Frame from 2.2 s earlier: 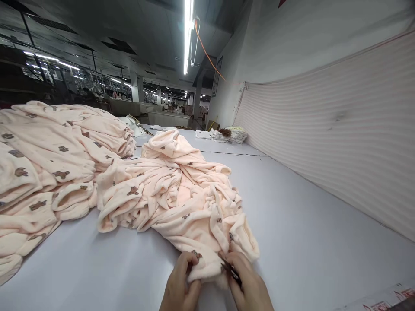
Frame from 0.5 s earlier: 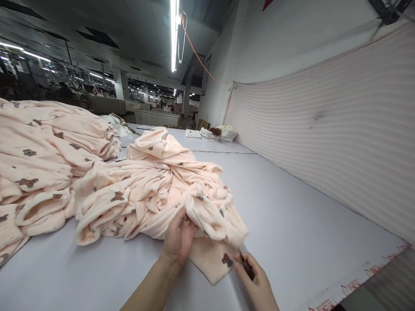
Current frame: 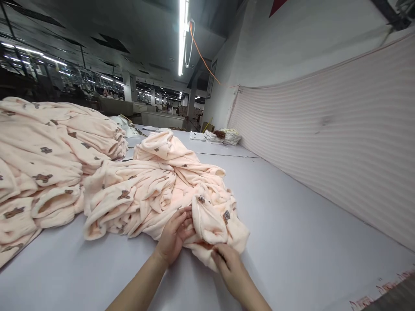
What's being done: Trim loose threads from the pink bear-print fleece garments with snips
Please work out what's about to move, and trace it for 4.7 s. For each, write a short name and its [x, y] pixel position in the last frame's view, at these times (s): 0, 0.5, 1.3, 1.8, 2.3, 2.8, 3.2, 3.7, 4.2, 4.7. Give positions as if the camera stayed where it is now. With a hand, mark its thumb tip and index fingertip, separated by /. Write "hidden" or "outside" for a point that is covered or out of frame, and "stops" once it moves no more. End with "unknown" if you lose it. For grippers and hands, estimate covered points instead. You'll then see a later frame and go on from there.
black thread snips: [220, 256] [213, 227] [201, 250] [193, 263] [201, 261] [199, 261] [198, 255] [196, 263] [213, 241] [260, 212]
bundle of pink bear-print fleece garments: [170, 192] [164, 189] [156, 188] [154, 191] [155, 193] [154, 193] [155, 193] [155, 192] [154, 190] [149, 182]
left hand: [184, 215]/[188, 212] [192, 242]/[194, 233] [191, 266]/[189, 234] [167, 247]/[164, 252] [169, 252]/[174, 254] [166, 245]/[179, 247] [171, 247]/[181, 251] [172, 246]/[188, 245] [177, 237]/[190, 229] [190, 191]/[195, 192]
right hand: [216, 251]/[213, 260] [205, 225]/[199, 223] [191, 245]/[190, 244] [183, 270]/[180, 255] [195, 261]/[188, 251] [189, 263]/[190, 252] [191, 254]/[188, 252] [192, 260]/[193, 248] [201, 241]/[201, 234] [253, 206]/[250, 203]

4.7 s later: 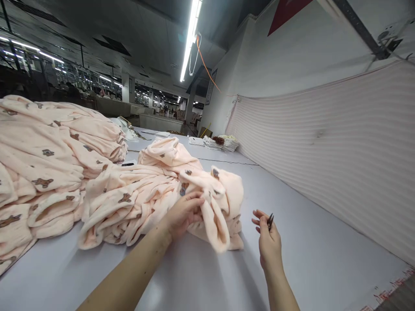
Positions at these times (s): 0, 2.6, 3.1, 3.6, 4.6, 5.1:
black thread snips: [270, 222] [238, 291] outside [212, 307] [201, 295] [200, 293]
bundle of pink bear-print fleece garments: [165, 190] [151, 221] [149, 223] [148, 229] stops
left hand: [207, 200]/[210, 201] [184, 295]/[194, 276] [168, 280]/[176, 268] unknown
right hand: [264, 216]/[258, 212] [230, 289]/[225, 286] outside [203, 297]/outside [190, 295]/[192, 293] [195, 293]/[189, 287]

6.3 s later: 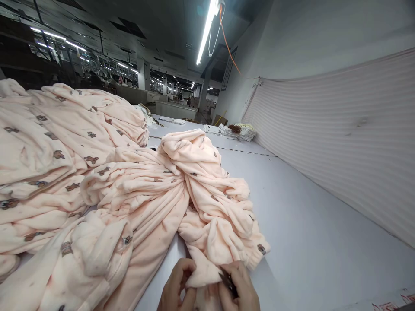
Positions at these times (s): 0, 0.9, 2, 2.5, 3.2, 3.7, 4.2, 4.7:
black thread snips: [222, 286] [229, 266] [247, 272] [242, 258] [267, 280] [242, 279] [235, 275] [230, 277]
left hand: [197, 279]/[199, 274] [190, 242]/[214, 261] [194, 248]/[192, 235] unknown

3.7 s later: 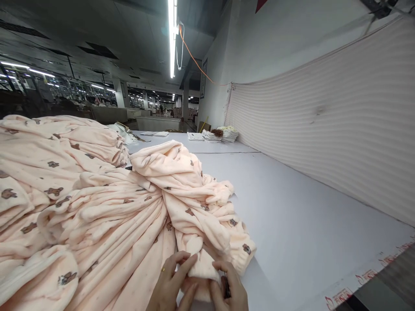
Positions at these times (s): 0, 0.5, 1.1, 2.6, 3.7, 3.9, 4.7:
black thread snips: [226, 286] [216, 284] [213, 288] [228, 282] [229, 247] [230, 254] [222, 261]
left hand: [190, 275]/[193, 254] [188, 270]/[191, 269] [190, 264]/[189, 248] [194, 256]/[200, 250] unknown
right hand: [217, 278]/[214, 267] [207, 271]/[210, 281] [204, 285]/[202, 269] [214, 273]/[215, 260] [229, 247]/[224, 244] [224, 258]/[219, 246] [217, 252]/[213, 248]

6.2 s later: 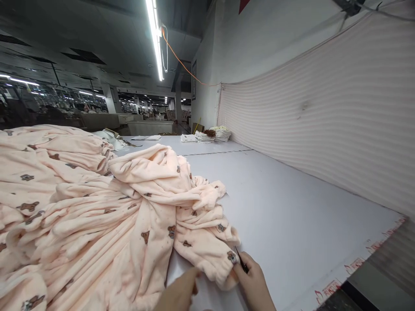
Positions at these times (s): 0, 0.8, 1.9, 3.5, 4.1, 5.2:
black thread snips: [242, 262] [232, 265] [232, 255] [220, 261] [238, 259] hidden
bundle of pink bear-print fleece garments: [136, 221] [143, 217] [140, 219] stops
left hand: [205, 307]/[201, 275] [213, 259]/[220, 259] [214, 263]/[212, 252] [204, 253]/[210, 262] [200, 253]/[200, 265] [202, 271]/[204, 260]
right hand: [232, 256]/[231, 268] [226, 264]/[219, 259] [228, 257]/[222, 249] [216, 261]/[211, 258] [228, 258]/[225, 253] unknown

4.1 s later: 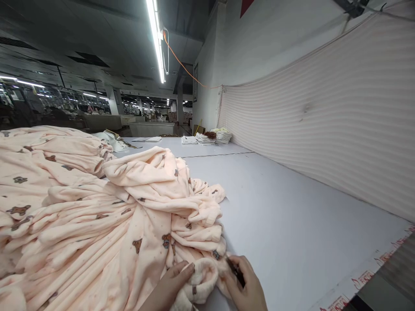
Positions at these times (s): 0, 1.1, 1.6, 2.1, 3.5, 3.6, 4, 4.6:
black thread snips: [236, 271] hidden [211, 285] [226, 278] [224, 256] [217, 255] [212, 264] [210, 265]
left hand: [195, 264]/[196, 277] [196, 285]/[199, 271] [194, 278]/[204, 278] [193, 275]/[201, 283] [198, 263]/[205, 265] [194, 256]/[203, 263] [190, 254]/[202, 256] [189, 251]/[200, 255]

